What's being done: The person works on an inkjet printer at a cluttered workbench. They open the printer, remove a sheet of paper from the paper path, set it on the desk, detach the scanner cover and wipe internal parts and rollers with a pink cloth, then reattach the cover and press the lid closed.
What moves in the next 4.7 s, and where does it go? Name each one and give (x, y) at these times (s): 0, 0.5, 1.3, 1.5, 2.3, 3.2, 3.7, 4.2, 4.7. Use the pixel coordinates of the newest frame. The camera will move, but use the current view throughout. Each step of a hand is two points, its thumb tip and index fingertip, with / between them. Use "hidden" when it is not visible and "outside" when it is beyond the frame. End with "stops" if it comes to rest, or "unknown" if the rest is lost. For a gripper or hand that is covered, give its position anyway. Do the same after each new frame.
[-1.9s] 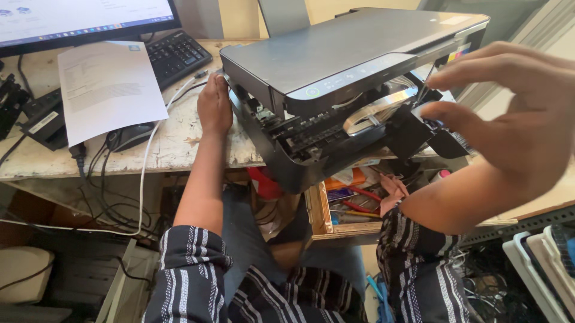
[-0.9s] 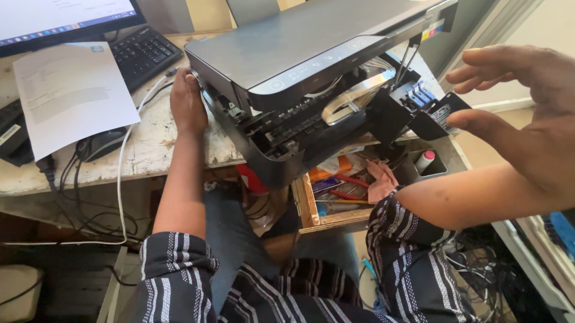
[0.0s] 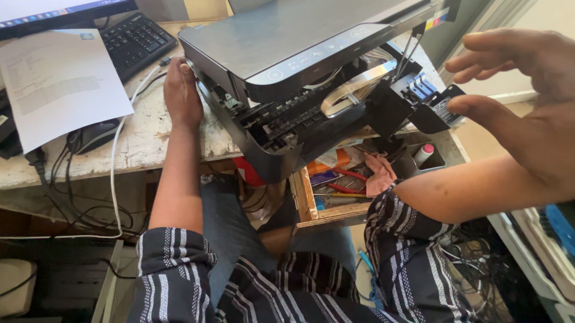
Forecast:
right hand: (451, 118)/(476, 34) (420, 86)/(427, 34) (449, 44)/(429, 27) (436, 48)/(429, 21) (394, 46)/(408, 18) (406, 45)/(395, 23) (391, 47)/(398, 23) (410, 45)/(409, 22) (417, 56)/(427, 47)

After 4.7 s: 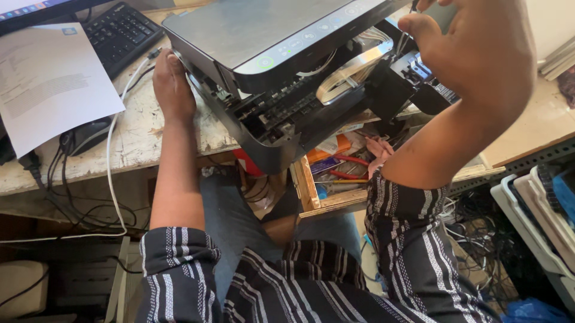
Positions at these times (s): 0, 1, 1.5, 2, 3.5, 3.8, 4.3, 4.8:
dark grey printer scanner cover: (287, 22) (287, 22) (287, 22) (287, 22) (287, 22) (287, 22) (298, 14) (300, 12)
left hand: (172, 54)/(182, 64) (171, 54)/(183, 60) (169, 58)/(182, 55) (172, 58)/(182, 48) (172, 56)/(184, 56) (173, 53)/(182, 50) (173, 52)/(184, 59) (173, 52)/(180, 52)
right hand: (418, 30)/(429, 20) (414, 49)/(434, 37) (422, 265)/(435, 268) (369, 256)/(371, 266) (426, 85)/(432, 37) (432, 14)/outside (401, 2)/outside (399, 2)/outside

